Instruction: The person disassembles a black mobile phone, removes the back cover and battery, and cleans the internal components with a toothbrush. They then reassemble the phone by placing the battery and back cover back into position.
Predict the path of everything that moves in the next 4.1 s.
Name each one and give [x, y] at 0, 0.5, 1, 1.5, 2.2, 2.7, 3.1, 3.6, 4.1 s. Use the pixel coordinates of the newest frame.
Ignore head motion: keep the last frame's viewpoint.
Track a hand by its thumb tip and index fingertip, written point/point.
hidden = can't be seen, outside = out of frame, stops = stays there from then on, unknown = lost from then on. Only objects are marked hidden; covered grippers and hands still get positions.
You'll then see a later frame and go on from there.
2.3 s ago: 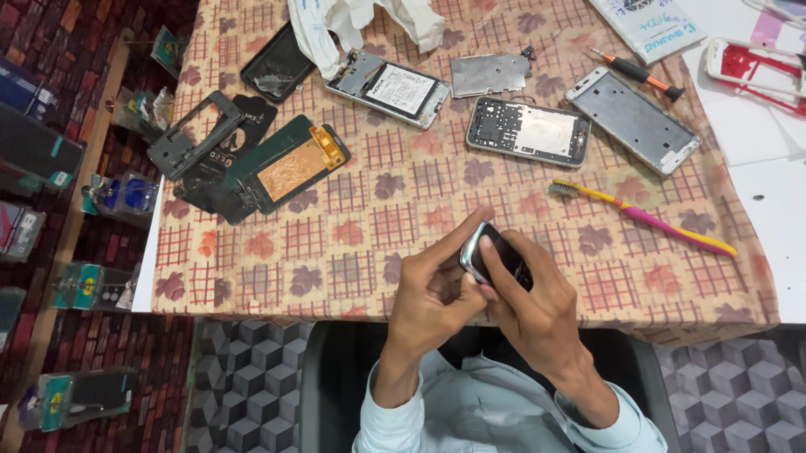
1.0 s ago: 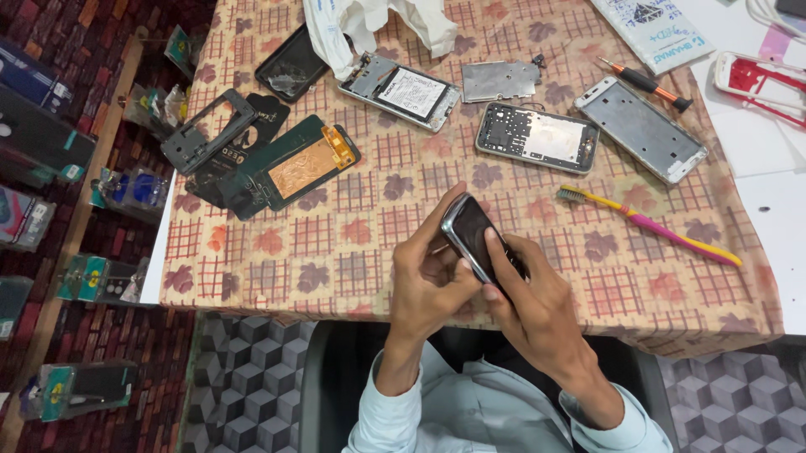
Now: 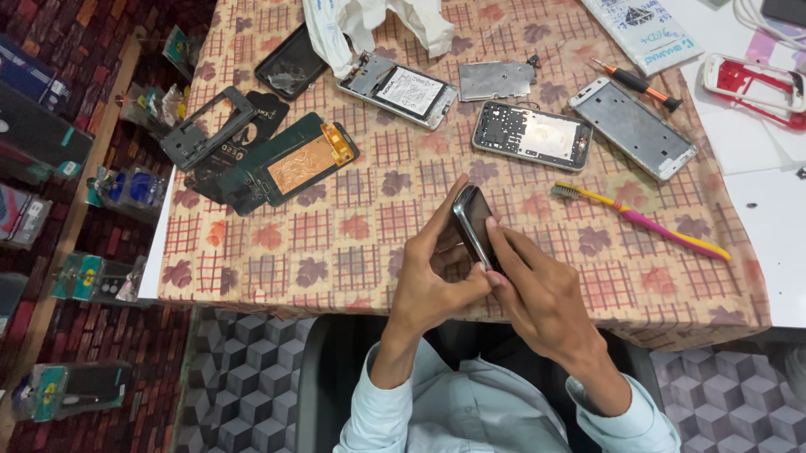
black keypad mobile phone: [477, 228] [478, 230] [469, 234] [475, 229] [474, 241] [488, 255] stops
left hand: [486, 274]/[465, 180] [480, 264]/[456, 176] [463, 263]/[445, 184] [484, 287]/[474, 206] [458, 289]/[468, 210] [460, 298]/[480, 254] [460, 295]/[465, 231] [447, 304]/[459, 233] [446, 293]/[455, 237]
right hand: [490, 273]/[492, 221] [494, 276]/[488, 223] [514, 277]/[492, 242] [518, 274]/[498, 237] [478, 307]/[441, 258] [500, 259]/[462, 243] [503, 254]/[467, 236] [504, 244]/[470, 229] [500, 261]/[471, 225]

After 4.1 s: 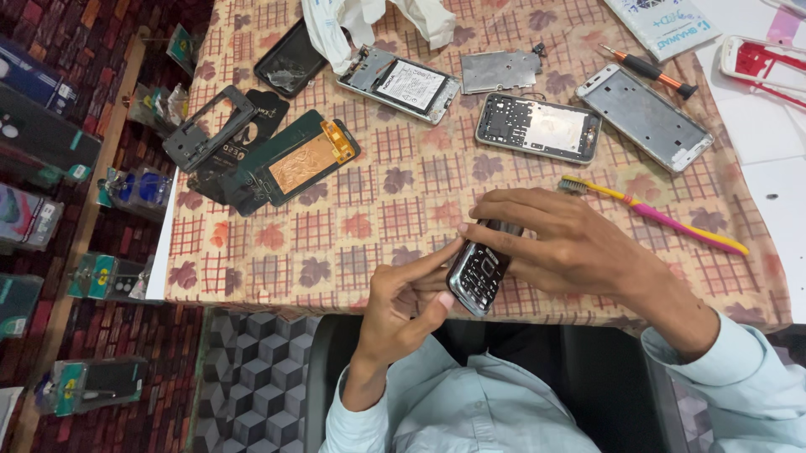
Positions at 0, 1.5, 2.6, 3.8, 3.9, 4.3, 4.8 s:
black keypad mobile phone: [485, 262] [482, 256] [479, 224] [477, 223] [478, 220] [479, 218] [490, 217]
left hand: [446, 296]/[455, 238] [463, 296]/[460, 230] [456, 237]/[443, 180] [479, 245]/[457, 171] [487, 248]/[456, 170] [487, 242]/[453, 170] [495, 228]/[465, 155]
right hand: [501, 262]/[470, 226] [512, 266]/[474, 219] [497, 253]/[475, 193] [492, 258]/[475, 195] [493, 256]/[479, 191] [498, 254]/[478, 188] [510, 246]/[489, 180]

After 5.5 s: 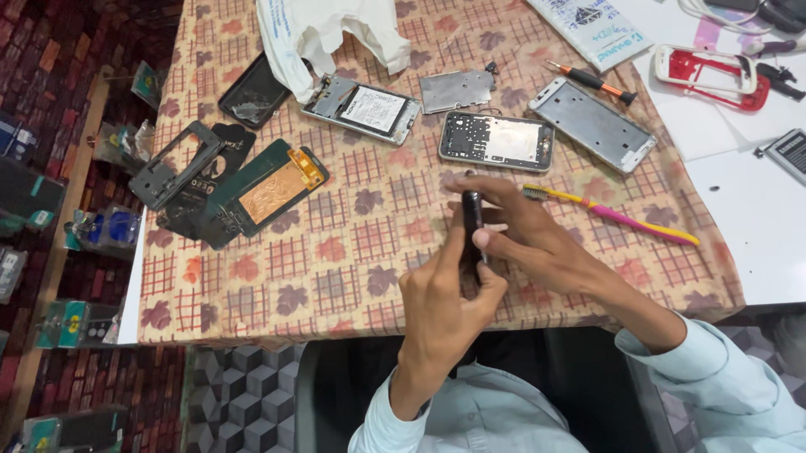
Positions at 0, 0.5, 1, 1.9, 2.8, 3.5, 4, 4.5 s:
black keypad mobile phone: [472, 228] [483, 229] [479, 226] [451, 245] [450, 239] [444, 240] [443, 244] [442, 248]
left hand: [483, 266]/[461, 208] [483, 281]/[473, 224] [470, 282]/[462, 228] [444, 269]/[433, 218] [439, 239]/[442, 211] [429, 242]/[430, 224] [433, 247]/[428, 231] [432, 259]/[427, 227]
right hand: [478, 237]/[460, 183] [484, 220]/[479, 177] [486, 219]/[480, 172] [470, 285]/[451, 209] [468, 275]/[456, 210] [464, 277]/[449, 212] stops

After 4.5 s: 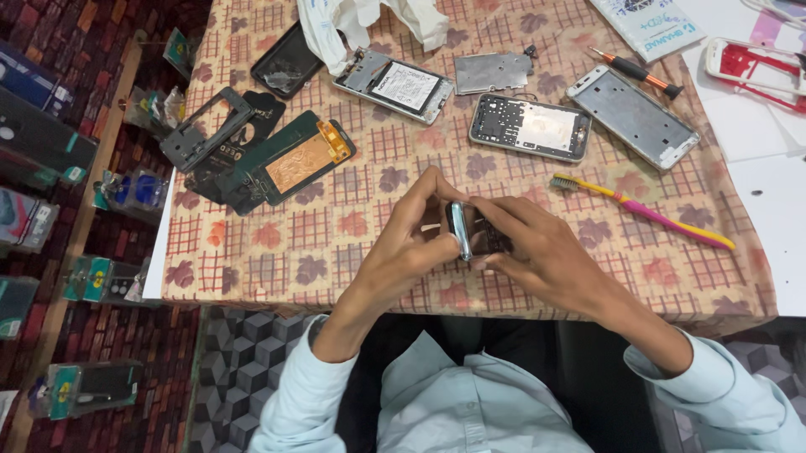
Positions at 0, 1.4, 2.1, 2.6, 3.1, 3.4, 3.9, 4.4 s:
black keypad mobile phone: [470, 233] [468, 238] [468, 223] [467, 229] [488, 224] [491, 227] [494, 236] [493, 235]
left hand: [460, 241]/[457, 210] [446, 259]/[465, 208] [476, 265]/[467, 207] [477, 239]/[468, 178] [507, 241]/[468, 194] [505, 234]/[469, 197] [495, 233]/[468, 190] [497, 230]/[475, 196]
right hand: [483, 267]/[474, 197] [481, 268]/[473, 204] [486, 263]/[483, 198] [488, 272]/[482, 203] [514, 257]/[489, 209] [515, 257]/[508, 213] [512, 255]/[493, 231] [513, 244]/[496, 242]

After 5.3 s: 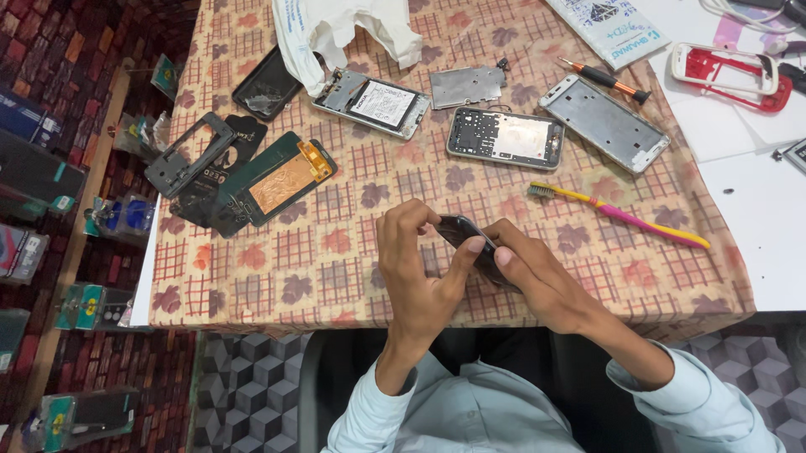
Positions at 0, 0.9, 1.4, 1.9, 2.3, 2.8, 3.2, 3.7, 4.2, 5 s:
black keypad mobile phone: [477, 248] [473, 255] [469, 256] [464, 256] [466, 256] [467, 257] [464, 262] [454, 260] [467, 266] [494, 238]
left hand: [487, 240]/[437, 217] [479, 242]/[437, 230] [474, 251]/[439, 235] [471, 251]/[437, 237] [472, 253]/[445, 245] [471, 258]/[448, 259] [474, 281]/[460, 271] [445, 270]/[468, 268] [438, 271]/[447, 266] [489, 291]/[467, 224]
right hand: [499, 253]/[481, 250] [501, 255]/[478, 257] [495, 263]/[463, 245] [494, 261]/[464, 243] [492, 260]/[463, 243] [488, 262]/[455, 248] [485, 261]/[454, 248] [475, 260]/[452, 254] [458, 274]/[445, 246] [485, 283]/[482, 233]

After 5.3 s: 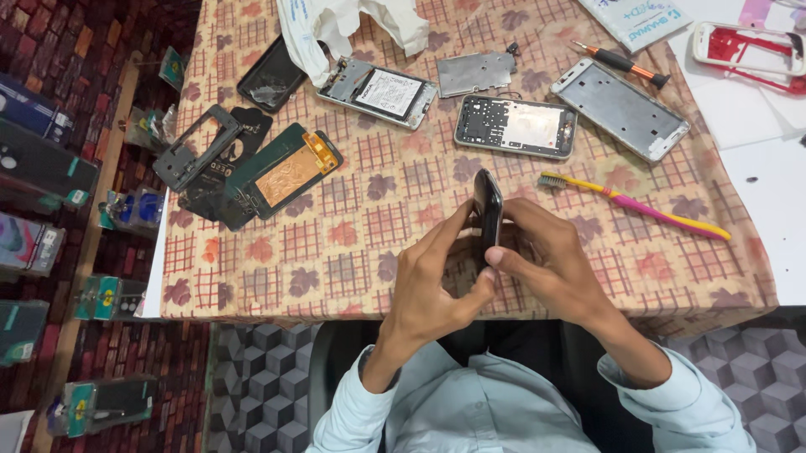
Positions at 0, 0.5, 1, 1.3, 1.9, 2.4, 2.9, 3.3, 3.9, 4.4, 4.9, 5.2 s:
black keypad mobile phone: [491, 220] [478, 223] [458, 222] [467, 233] [458, 233] [464, 248] [488, 222] [511, 222] [512, 236] [497, 235] [490, 227] [478, 230]
black phone back cover: [481, 214] [471, 223] [464, 228] [459, 231] [447, 230] [437, 276] [415, 244] [397, 236] [368, 227] [366, 214] [358, 212] [358, 212]
left hand: [490, 273]/[471, 199] [480, 278]/[468, 201] [472, 271]/[458, 211] [465, 268]/[448, 182] [454, 255]/[445, 182] [426, 251]/[431, 226] [394, 211]/[394, 185] [357, 207]/[357, 201] [341, 226]/[331, 202] [386, 233]/[366, 197] [456, 273]/[440, 206] [452, 259]/[444, 199]
right hand: [489, 255]/[485, 213] [480, 259]/[483, 209] [473, 262]/[474, 203] [480, 265]/[479, 206] [480, 277]/[477, 213] [478, 280]/[475, 231] [488, 246]/[496, 174] [519, 248]/[513, 189] [527, 251]/[509, 206] [502, 269]/[494, 214] [506, 261]/[490, 218] [510, 260]/[472, 244]

